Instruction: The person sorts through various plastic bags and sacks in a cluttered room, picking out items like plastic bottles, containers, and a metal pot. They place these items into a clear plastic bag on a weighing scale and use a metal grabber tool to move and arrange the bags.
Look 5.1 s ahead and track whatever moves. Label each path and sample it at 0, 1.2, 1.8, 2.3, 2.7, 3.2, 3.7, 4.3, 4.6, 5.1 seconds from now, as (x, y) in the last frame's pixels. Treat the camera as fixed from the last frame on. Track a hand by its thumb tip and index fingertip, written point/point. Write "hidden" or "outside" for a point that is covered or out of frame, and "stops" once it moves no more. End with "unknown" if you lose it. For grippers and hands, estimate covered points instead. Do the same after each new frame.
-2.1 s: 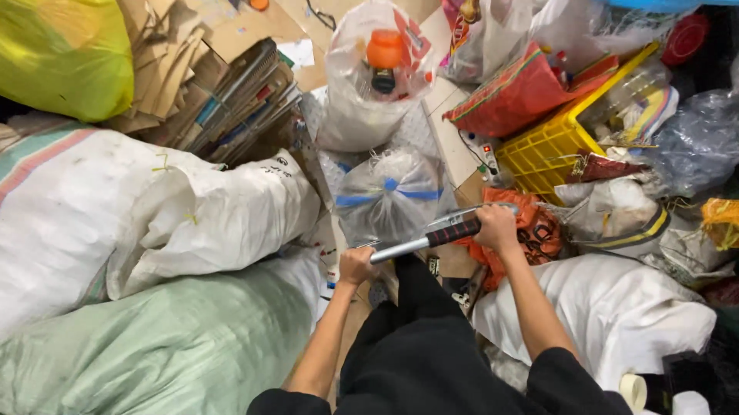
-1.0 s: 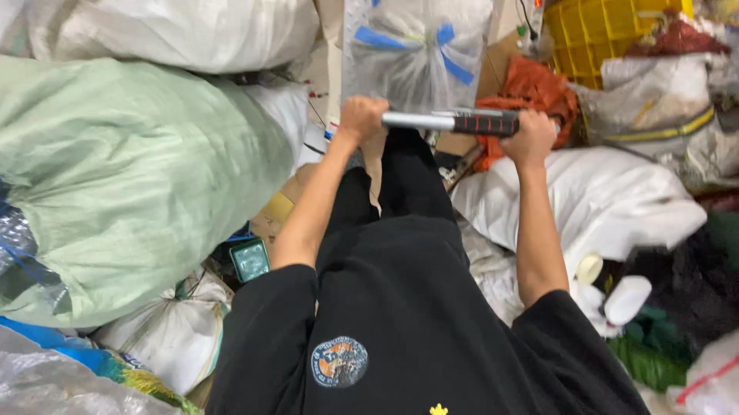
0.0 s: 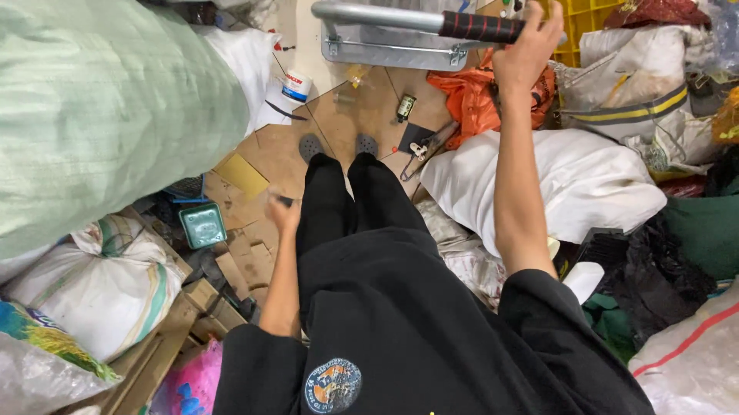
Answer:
metal platform trolley: (398, 40) (417, 5) stops
white tub with red and blue label: (297, 86) (311, 89) (320, 100) (321, 106) (321, 125) (311, 159) (382, 193) (560, 281) (570, 257) (569, 254)
small clear glass jar: (345, 99) (350, 98) (356, 81) (384, 105) (371, 123) (360, 159) (432, 220) (554, 283) (563, 280) (568, 276)
yellow plastic scoop: (356, 76) (356, 76) (365, 67) (398, 93) (385, 115) (376, 145) (462, 216) (559, 303) (562, 297) (564, 299)
clear plastic film wrapper: hidden (362, 70) (356, 69) (392, 83) (379, 91) (400, 101) stops
left hand: (295, 198)/(279, 193) (322, 102)/(300, 83) (329, 115)/(315, 92) (328, 120)/(317, 99) (328, 137)/(316, 116) (317, 169)/(305, 143) (379, 210)/(372, 171) (547, 289)/(577, 252) (560, 264)/(585, 237) (573, 254)/(580, 222)
right hand: (504, 42)/(531, 5) (354, 107)/(357, 90) (359, 91)/(359, 70) (382, 115)/(388, 100) (368, 134)/(375, 120) (358, 169)/(368, 154) (421, 228)/(448, 224) (542, 291)/(555, 299) (549, 286)/(571, 288) (551, 307)/(571, 311)

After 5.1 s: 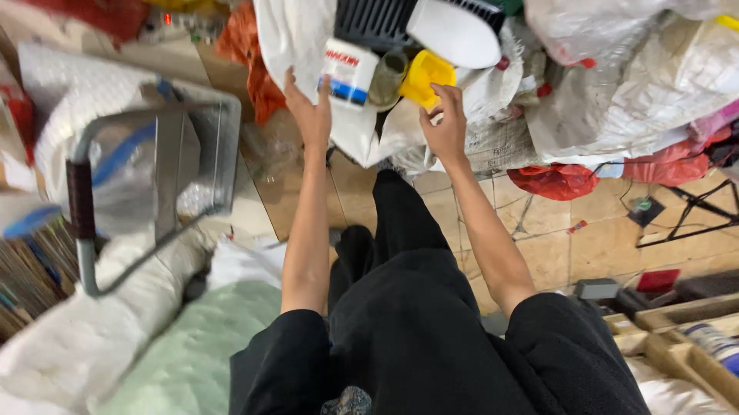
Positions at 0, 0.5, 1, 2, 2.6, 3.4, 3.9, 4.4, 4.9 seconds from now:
metal platform trolley: (144, 150) (144, 150) (144, 150) (144, 150) (144, 150) (162, 188) (143, 210) (123, 204) (137, 170)
tied clear bag with blue stripe: (110, 173) (110, 173) (110, 173) (110, 173) (110, 173) (116, 181) (126, 198) (142, 197) (163, 210)
yellow plastic scoop: (427, 78) (416, 89) (416, 89) (416, 89) (416, 89) (416, 89) (416, 89) (416, 89) hidden
left hand: (333, 81)/(291, 66) (277, 204)/(250, 203) (269, 172)/(256, 168) (254, 99)/(231, 89) (201, 212)/(178, 213) (80, 271)/(74, 278) (61, 321)/(56, 325) (76, 331)/(63, 324) outside
right hand: (422, 110)/(432, 84) (309, 194)/(295, 173) (313, 174)/(310, 167) (274, 90)/(286, 82) (206, 161)/(206, 129) (85, 175)/(72, 174) (96, 255)/(76, 248) (106, 274)/(88, 266) (45, 217)/(49, 209)

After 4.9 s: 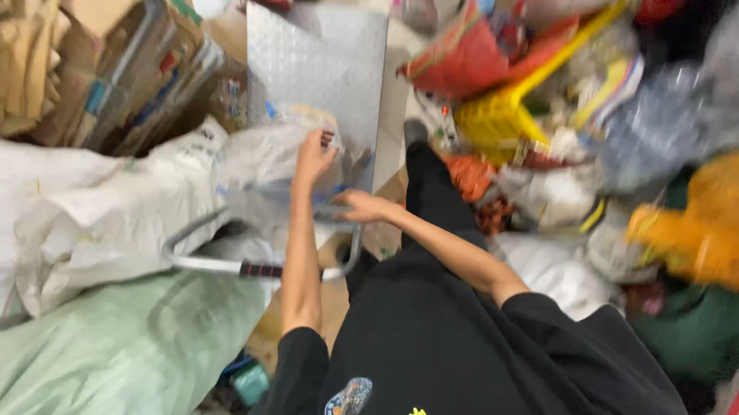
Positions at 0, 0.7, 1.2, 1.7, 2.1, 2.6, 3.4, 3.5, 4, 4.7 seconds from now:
left hand: (337, 156)/(333, 144) outside outside outside outside outside outside outside outside outside
right hand: (338, 220)/(334, 205) outside outside outside outside outside outside outside outside outside

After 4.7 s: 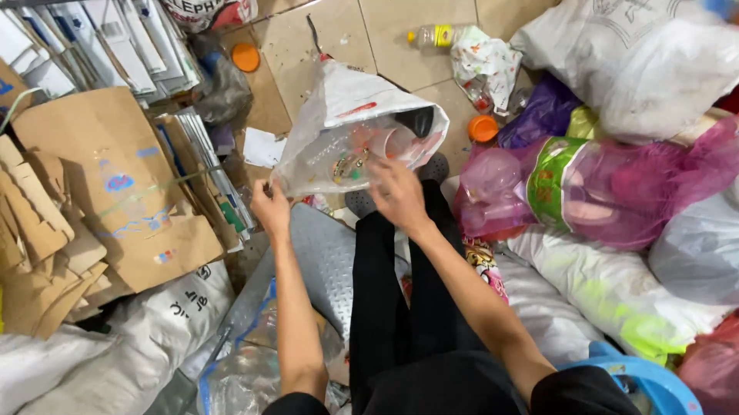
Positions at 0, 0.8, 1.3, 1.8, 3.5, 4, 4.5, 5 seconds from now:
open white and clear bag with red print: (352, 133) (314, 77) (331, 69) hidden (325, 85) (330, 50) (335, 11) (375, 9)
clear bottle with green cap: (350, 168) (303, 118) (363, 53) hidden hidden hidden hidden hidden
clear bottle with yellow cap and label: (439, 37) (439, 37) (439, 37) (439, 45) (336, 66) (365, 44) (395, 21) (407, 3)
crumpled white patterned wrapper: (485, 63) (485, 63) (485, 63) (485, 63) (485, 63) (485, 63) (512, 39) outside
left hand: (276, 177)/(273, 185) (241, 135)/(234, 119) (273, 92)/(269, 84) unknown
right hand: (376, 184)/(379, 163) (384, 29)/(388, 35) outside (432, 55)/(427, 31) (510, 48)/(523, 35) (472, 99)/(483, 72) (496, 71)/(508, 61) outside

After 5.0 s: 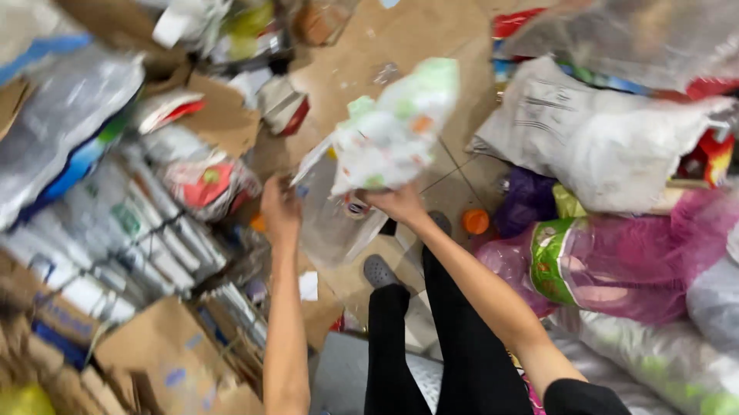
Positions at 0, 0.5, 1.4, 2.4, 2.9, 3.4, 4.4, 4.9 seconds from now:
open white and clear bag with red print: (335, 202) (345, 202) (322, 199) (335, 186) (383, 176) (385, 179) (306, 186) (309, 187)
clear bottle with yellow cap and label: (353, 207) (348, 208) (331, 204) (360, 188) (399, 188) (393, 192) (313, 179) hidden
crumpled white patterned wrapper: (393, 129) (315, 185) (294, 194) (315, 195) (362, 185) (368, 197) (276, 197) (281, 206)
clear jar with orange lid: (475, 220) (475, 220) (475, 220) (475, 220) (475, 220) (466, 226) (330, 217) (330, 215)
left hand: (288, 191)/(285, 180) (272, 201)/(271, 197) (267, 202)/(259, 193) (439, 235)/(436, 231) (473, 243)/(478, 233) (462, 239)/(475, 217) (268, 217)/(226, 218) (260, 231)/(250, 226)
right hand: (364, 198)/(368, 173) (316, 219)/(317, 202) (336, 187)/(341, 161) (376, 181)/(375, 175) (385, 175)/(380, 163) (382, 179)/(380, 169) (346, 152)/(346, 148) (354, 121)/(352, 115)

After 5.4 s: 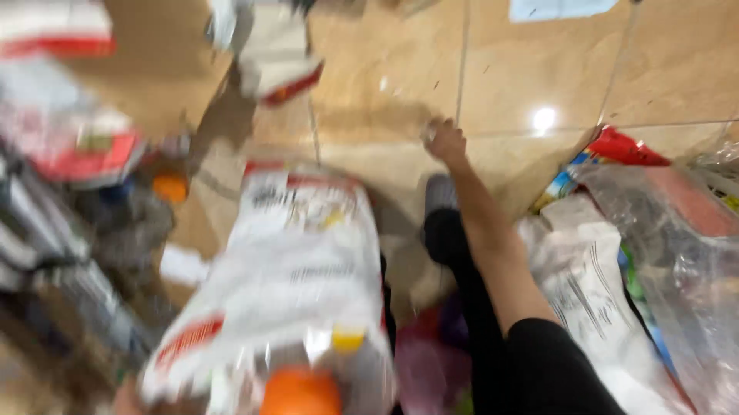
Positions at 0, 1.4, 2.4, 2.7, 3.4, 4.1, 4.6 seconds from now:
right hand: (430, 136)/(436, 115) outside outside outside outside outside outside

